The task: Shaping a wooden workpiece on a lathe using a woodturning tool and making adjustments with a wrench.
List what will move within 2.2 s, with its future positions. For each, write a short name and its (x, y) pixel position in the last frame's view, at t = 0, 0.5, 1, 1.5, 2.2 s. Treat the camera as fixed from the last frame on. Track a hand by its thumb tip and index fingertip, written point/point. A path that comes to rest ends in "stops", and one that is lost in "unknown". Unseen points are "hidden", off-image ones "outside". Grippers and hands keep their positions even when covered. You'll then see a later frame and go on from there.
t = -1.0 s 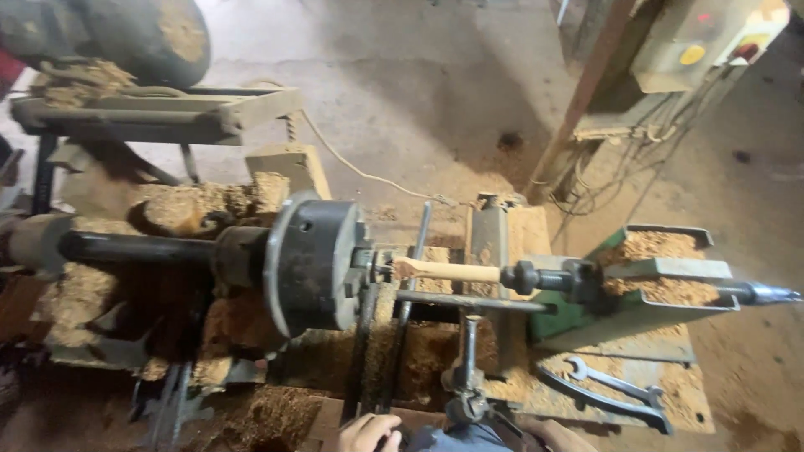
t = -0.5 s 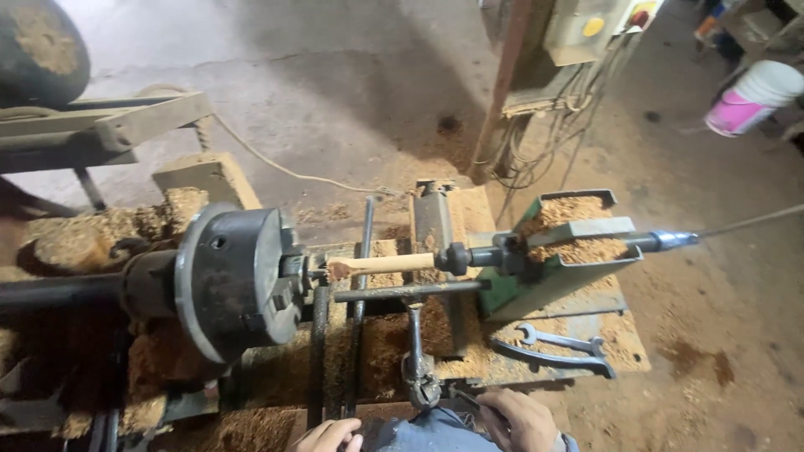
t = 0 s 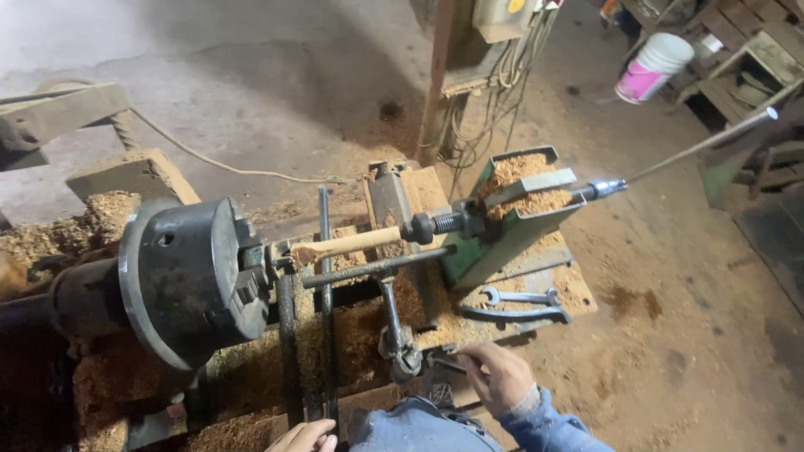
flat dark metal turning chisel: hidden hidden (400, 438) outside hidden
left hand: (338, 437)/(339, 420) (357, 445)/(362, 435) outside/(411, 448) outside outside/(339, 437)
right hand: (463, 359)/(460, 354) (470, 366)/(464, 363) (471, 392)/(462, 386) (456, 391)/(456, 378) (536, 370)/(529, 363)

